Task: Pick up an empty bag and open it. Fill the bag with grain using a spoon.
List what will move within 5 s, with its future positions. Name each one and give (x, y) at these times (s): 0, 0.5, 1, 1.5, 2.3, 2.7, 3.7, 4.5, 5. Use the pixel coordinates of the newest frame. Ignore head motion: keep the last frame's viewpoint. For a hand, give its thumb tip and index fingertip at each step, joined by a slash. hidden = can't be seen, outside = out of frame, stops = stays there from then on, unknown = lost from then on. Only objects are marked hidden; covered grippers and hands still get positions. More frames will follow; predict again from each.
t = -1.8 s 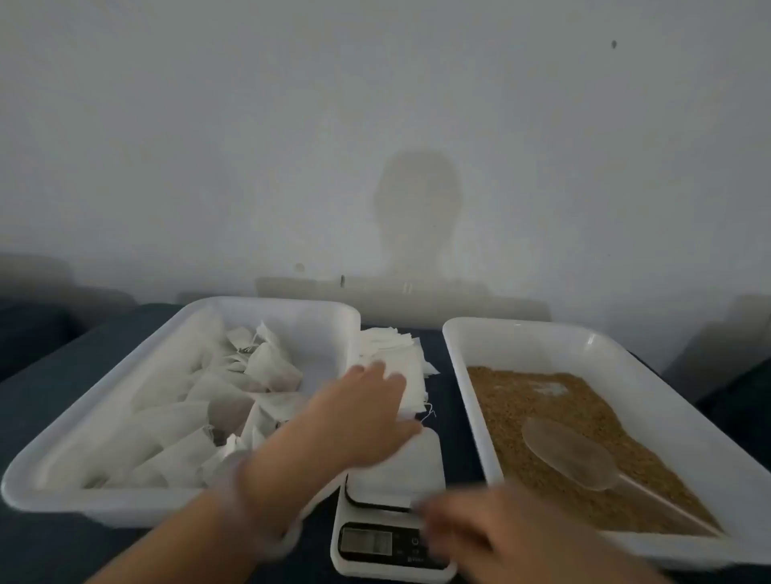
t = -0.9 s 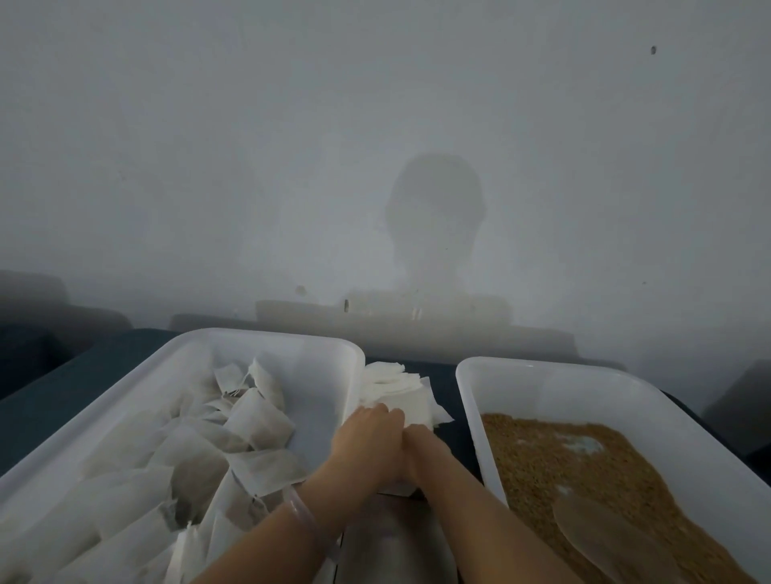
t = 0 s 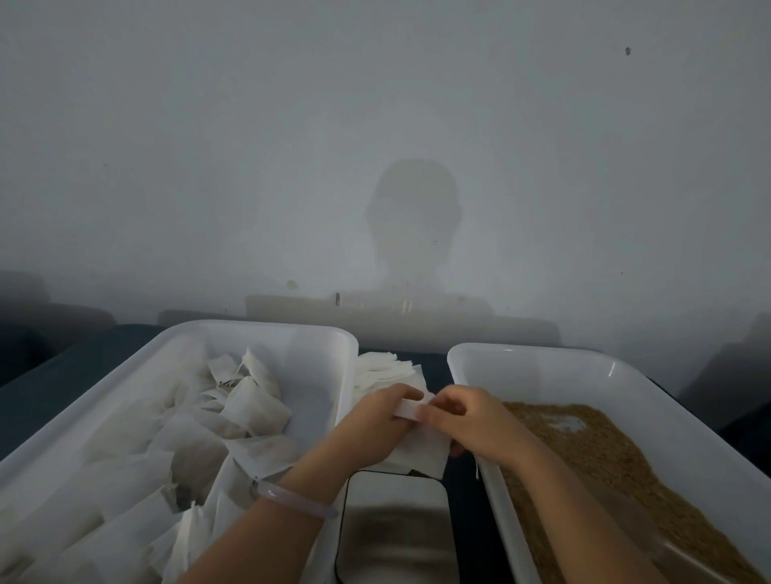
clear plastic scoop: (620, 520) (620, 520) (620, 520) (620, 520) (620, 520) (620, 520) (620, 520) (584, 467) (598, 558)
white drawstring filter bag: (419, 441) (416, 438) (414, 419) (428, 439) (423, 430) (428, 439) (448, 442) (443, 446) (442, 448)
left hand: (419, 407)/(425, 390) (424, 403)/(408, 422) (435, 413)/(407, 411) (443, 451)/(434, 433) (441, 439)/(418, 428) (433, 457)/(417, 440) (467, 472)/(466, 421) (474, 469)/(442, 410) (470, 471)/(436, 411)
right hand: (407, 409)/(418, 410) (425, 412)/(422, 404) (424, 413)/(433, 413) (434, 408)/(441, 427) (437, 421)/(437, 430) (447, 415)/(428, 413) (459, 446)/(437, 439) (637, 505)/(611, 477) (649, 561)/(640, 555)

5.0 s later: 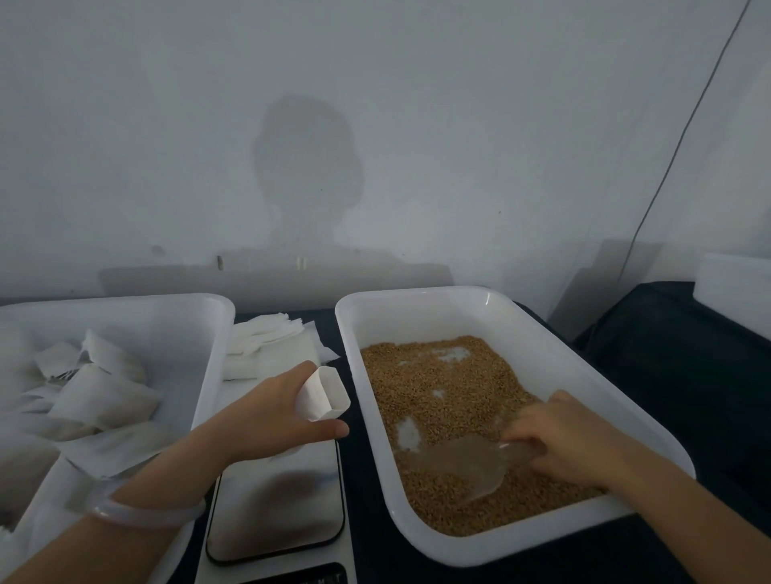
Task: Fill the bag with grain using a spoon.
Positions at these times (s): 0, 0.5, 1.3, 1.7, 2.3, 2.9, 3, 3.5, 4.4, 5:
clear plastic scoop: (472, 464) (471, 476) (466, 429) (470, 418) (491, 354) (455, 352) (454, 352) (455, 349) (474, 396) (437, 456)
white drawstring filter bag: (320, 400) (322, 397) (361, 415) (359, 407) (400, 382) (403, 394) (402, 393) (401, 392) (366, 371) (287, 387)
left hand: (349, 417)/(317, 365) (351, 416)/(325, 377) (389, 437)/(376, 397) (391, 430)/(369, 391) (438, 397)/(403, 365) (438, 407)/(400, 374) (437, 407)/(398, 378) (437, 406)/(398, 380) (379, 354)/(377, 386) (305, 365)/(330, 364)
right hand: (508, 456)/(502, 452) (505, 496)/(488, 467) (503, 439)/(490, 414) (507, 428)/(495, 402) (534, 366)/(519, 332) (489, 333)/(465, 305) (488, 331)/(464, 303) (502, 341)/(481, 313) (513, 401)/(498, 371) (438, 433)/(434, 402)

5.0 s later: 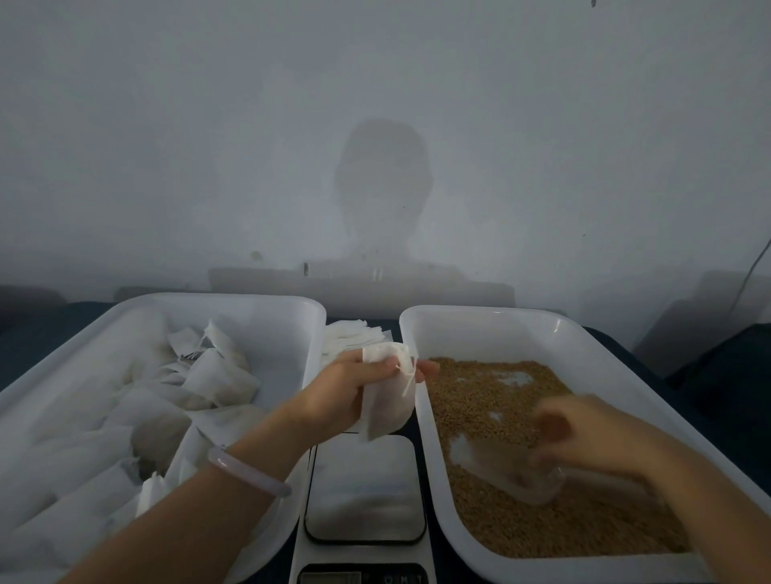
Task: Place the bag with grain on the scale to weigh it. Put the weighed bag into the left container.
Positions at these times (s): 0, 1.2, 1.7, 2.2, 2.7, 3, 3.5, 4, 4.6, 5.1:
clear plastic scoop: (526, 473) (526, 473) (526, 473) (526, 473) (526, 473) (526, 473) (526, 473) (526, 473) (525, 470) (482, 408)
white drawstring filter bag: (388, 389) (368, 438) (372, 452) (373, 443) (374, 443) (374, 442) (382, 424) (397, 393) (389, 385) (385, 380)
left hand: (406, 371)/(427, 373) (359, 429)/(360, 424) (362, 450)/(354, 447) (370, 463)/(375, 413) (372, 461)/(375, 415) (373, 460)/(376, 415) (389, 423)/(382, 406) (407, 400)/(402, 386) (409, 425)/(396, 411) (409, 414)/(397, 411)
right hand: (521, 456)/(517, 424) (368, 430)/(393, 439) (369, 454)/(389, 459) (360, 459)/(375, 429) (359, 468)/(373, 428) (360, 464)/(376, 432) (377, 430)/(385, 417) (398, 386)/(392, 377) (569, 492)/(559, 456) (521, 415)/(523, 408)

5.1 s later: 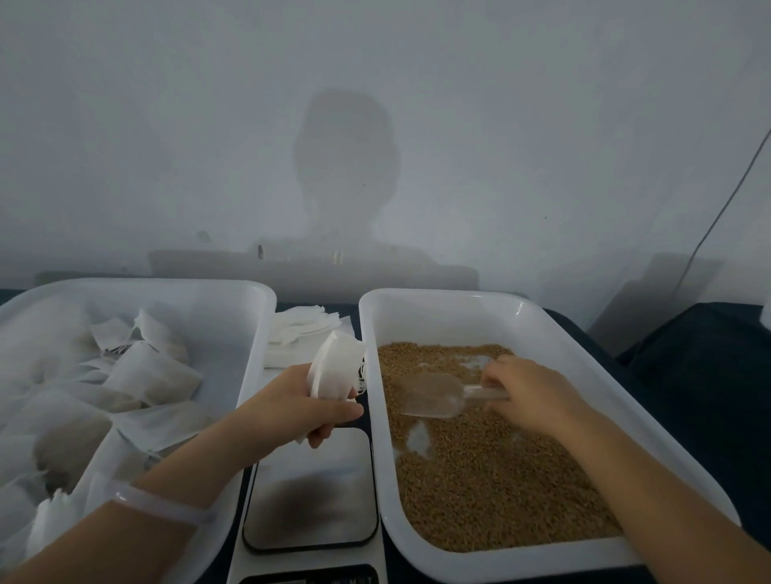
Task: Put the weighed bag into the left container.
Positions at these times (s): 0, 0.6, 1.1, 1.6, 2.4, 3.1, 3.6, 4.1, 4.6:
clear plastic scoop: (440, 395) (470, 397) (503, 346) (503, 324) (501, 325) (466, 429) stops
white drawstring filter bag: (335, 371) (340, 377) (388, 391) (418, 369) (411, 364) (309, 393) (302, 418) (308, 456) (313, 457)
left hand: (361, 407)/(348, 404) (362, 416)/(352, 401) (396, 431)/(394, 390) (432, 409)/(408, 365) (425, 399)/(416, 373) (327, 362)/(369, 379) (318, 430)/(302, 431) (316, 439)/(294, 446) (325, 457)/(318, 436)
right hand: (479, 401)/(482, 394) (523, 404)/(512, 384) (583, 359)/(558, 328) (573, 298)/(553, 270) (563, 324)/(548, 296) (419, 407)/(412, 367) (308, 428)/(324, 426) (312, 453)/(344, 459) (300, 483)/(318, 420)

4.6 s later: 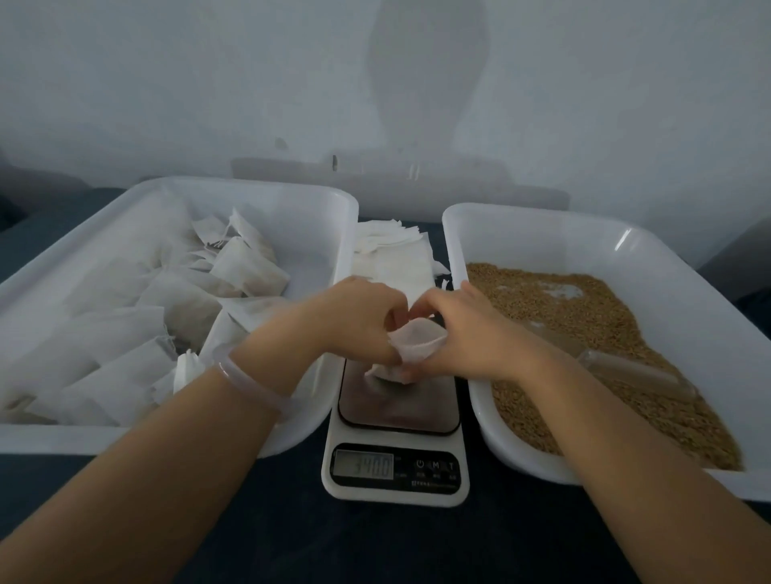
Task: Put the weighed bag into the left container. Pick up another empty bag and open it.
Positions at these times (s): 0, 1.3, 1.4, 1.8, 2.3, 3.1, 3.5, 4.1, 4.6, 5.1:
white drawstring filter bag: (410, 349) (409, 345) (408, 344) (396, 304) (274, 330) (260, 309) stops
white drawstring filter bag: hidden hidden hidden hidden (388, 276) (388, 291) (387, 289) (424, 291) (437, 272) (424, 255)
left hand: (413, 355)/(406, 336) (405, 344)/(409, 335) (401, 332)/(394, 335) (394, 289)/(391, 281) (265, 310)/(255, 290) (360, 250)/(371, 215) (367, 253)/(372, 220) (424, 297)/(419, 275) (413, 267)/(405, 282) (399, 248)/(404, 276)
right hand: (393, 372)/(407, 322) (393, 376)/(394, 295) (397, 367)/(396, 306) (402, 312)/(409, 290) (409, 302)/(410, 281) (387, 275)/(384, 274) (391, 280)/(390, 275) (430, 243)/(427, 271) (446, 251)/(467, 228) (474, 242)/(440, 247)

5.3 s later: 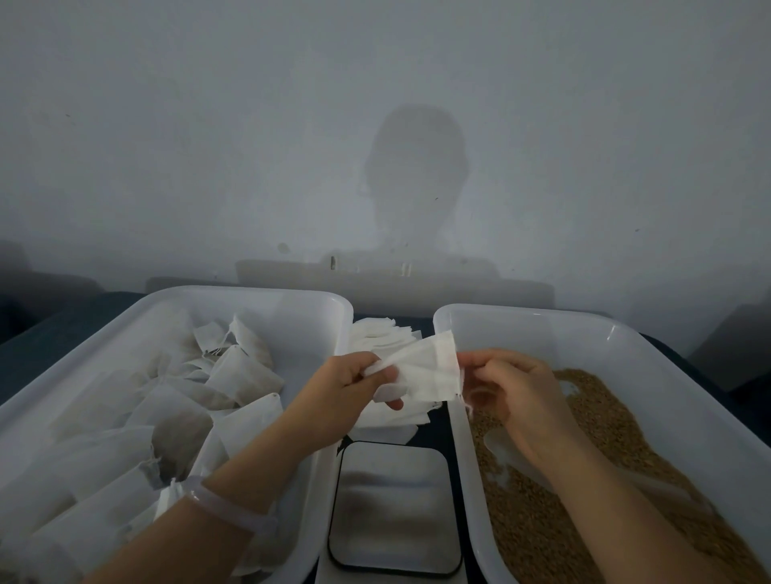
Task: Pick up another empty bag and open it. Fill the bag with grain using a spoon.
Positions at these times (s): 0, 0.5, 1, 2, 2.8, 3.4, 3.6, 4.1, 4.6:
clear plastic scoop: (578, 472) (578, 472) (578, 472) (578, 472) (540, 420) (498, 387) (521, 434) (575, 531) (609, 520)
white drawstring filter bag: (419, 370) (425, 388) (420, 409) (411, 405) (412, 402) (410, 400) (410, 403) stops
left hand: (392, 368)/(397, 398) (398, 378)/(383, 395) (442, 443)/(442, 361) (412, 429)/(418, 394) (421, 423)/(417, 396) (420, 422)/(414, 398) (421, 421)/(415, 399) (418, 422)/(414, 401) (428, 434)/(417, 401)
right hand: (474, 376)/(446, 368) (431, 392)/(425, 375) (411, 416)/(409, 420) (471, 395)/(459, 372) (594, 445)/(613, 437) (537, 402)/(532, 383) (571, 448)/(559, 432) (645, 549)/(622, 521) (695, 529)/(664, 505)

